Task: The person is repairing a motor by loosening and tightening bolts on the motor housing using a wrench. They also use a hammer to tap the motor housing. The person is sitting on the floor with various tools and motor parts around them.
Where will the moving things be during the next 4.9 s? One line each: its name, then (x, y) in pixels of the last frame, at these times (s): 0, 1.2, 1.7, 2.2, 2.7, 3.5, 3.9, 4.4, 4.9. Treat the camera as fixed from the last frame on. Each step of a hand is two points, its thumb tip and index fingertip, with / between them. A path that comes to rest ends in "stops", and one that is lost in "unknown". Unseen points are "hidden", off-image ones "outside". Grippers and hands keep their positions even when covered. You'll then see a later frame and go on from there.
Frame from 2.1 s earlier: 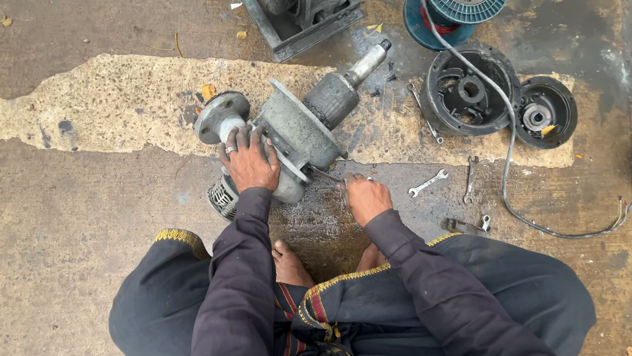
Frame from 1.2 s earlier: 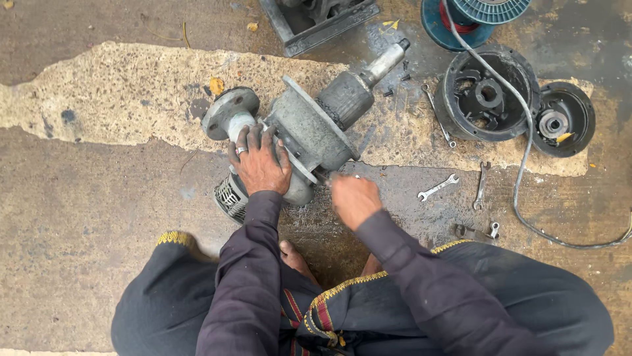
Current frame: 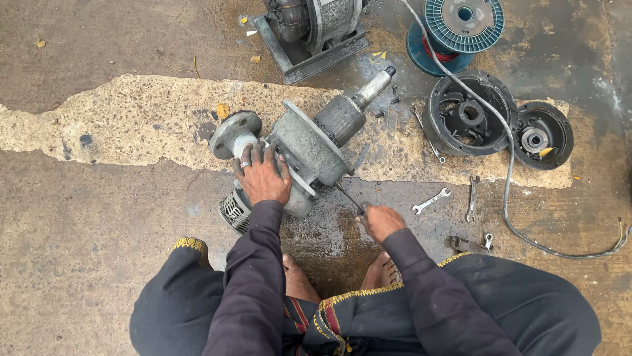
dark steel wrench: (353, 202) hidden (338, 205) (337, 197) (332, 204) (338, 195) (323, 185) (323, 192) (322, 190)
right hand: (356, 217)/(365, 214) (313, 188)/(316, 193) (331, 209)/(332, 199) (338, 202)/(335, 198) (326, 201)/(332, 201) (345, 202)/(347, 201) (336, 200)/(340, 197) (338, 208)/(337, 205) (331, 203)/(332, 202)

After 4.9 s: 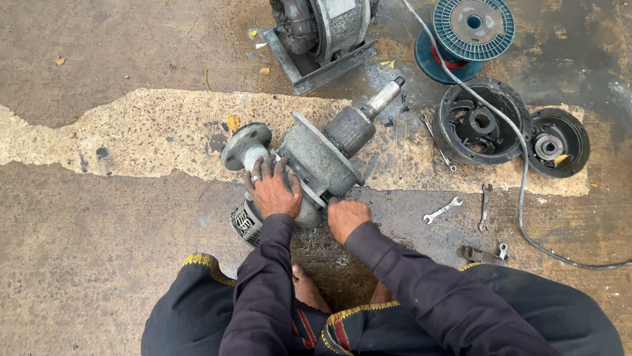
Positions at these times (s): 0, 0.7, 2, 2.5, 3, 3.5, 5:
dark steel wrench: (331, 201) (337, 218) (340, 199) (341, 207) (341, 215) (335, 215) (333, 194)
right hand: (340, 214)/(341, 213) (337, 221)/(345, 223) (348, 205)/(353, 205) (324, 202)/(327, 198) (341, 230)/(342, 219) (332, 217)/(343, 229) (347, 200)/(350, 199)

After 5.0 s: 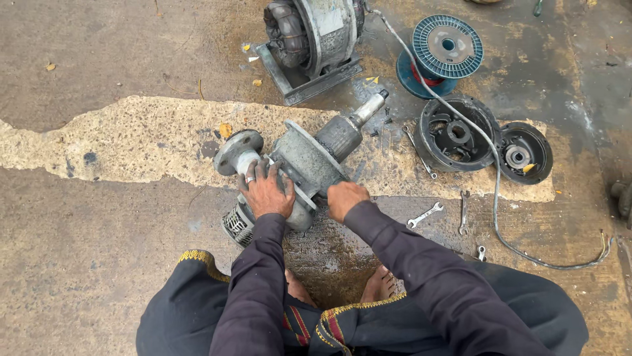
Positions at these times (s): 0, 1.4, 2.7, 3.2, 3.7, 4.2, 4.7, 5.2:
dark steel wrench: (323, 198) hidden (338, 217) (329, 201) (330, 208) (331, 215) (332, 222) (331, 209)
right hand: (337, 204)/(340, 203) (311, 205)/(314, 207) (336, 220)/(338, 209) (339, 205)/(342, 207) (327, 207)/(329, 207) (314, 207)/(320, 212) (324, 225)/(332, 222) (327, 213)/(330, 201)

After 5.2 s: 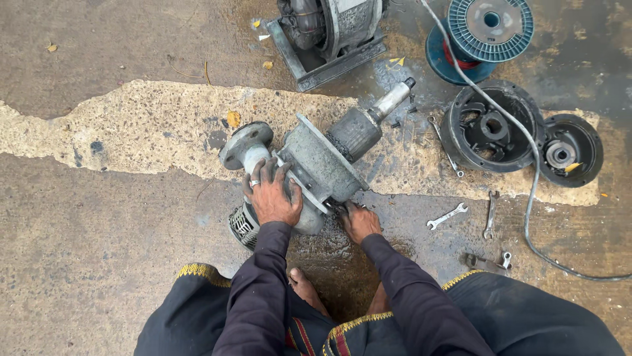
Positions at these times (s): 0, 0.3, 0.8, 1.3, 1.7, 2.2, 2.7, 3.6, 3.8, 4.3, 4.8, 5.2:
dark steel wrench: (343, 207) (348, 213) (348, 206) (354, 215) (358, 222) (363, 230) hidden hidden hidden (337, 220) (338, 213) (348, 212)
right hand: (338, 211)/(342, 198) (344, 217)/(349, 207) (353, 212)/(361, 220) (333, 206)/(335, 200) (330, 211)/(333, 218) (368, 243)/(373, 240) (348, 211)/(352, 212) (324, 207)/(331, 213) (336, 226)/(339, 223) (339, 226)/(342, 223) (337, 217)/(338, 208) (353, 222)/(355, 218)

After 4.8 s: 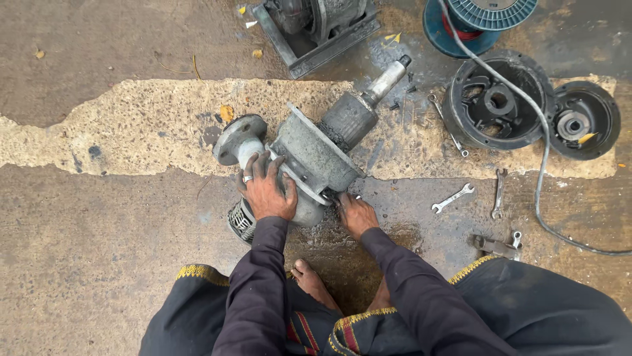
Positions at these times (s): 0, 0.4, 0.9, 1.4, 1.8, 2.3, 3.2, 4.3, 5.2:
dark steel wrench: (340, 200) (349, 198) (349, 203) (349, 207) (349, 211) (342, 199) (345, 210) (340, 216) (351, 192)
right hand: (338, 204)/(339, 195) (355, 208)/(357, 204) (339, 188)/(340, 186) (332, 198)/(340, 195) (344, 212)/(350, 211) (339, 199)/(342, 192) (336, 218)/(343, 211) (340, 228)/(355, 226) (363, 200)/(359, 198)

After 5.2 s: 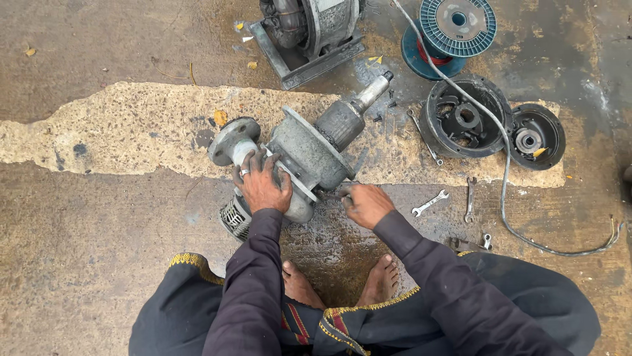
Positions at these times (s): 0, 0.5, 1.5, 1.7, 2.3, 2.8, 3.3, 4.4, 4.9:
dark steel wrench: (338, 194) (328, 189) (334, 207) (331, 201) (343, 197) (327, 186) hidden (331, 210) (332, 201)
right hand: (349, 201)/(345, 200) (336, 195)/(343, 196) (331, 208)/(333, 207) (330, 202)/(331, 193) (360, 206)/(355, 202) (343, 190)/(348, 194) (332, 192)/(329, 189) (335, 218)/(333, 217) (345, 213)/(338, 201)

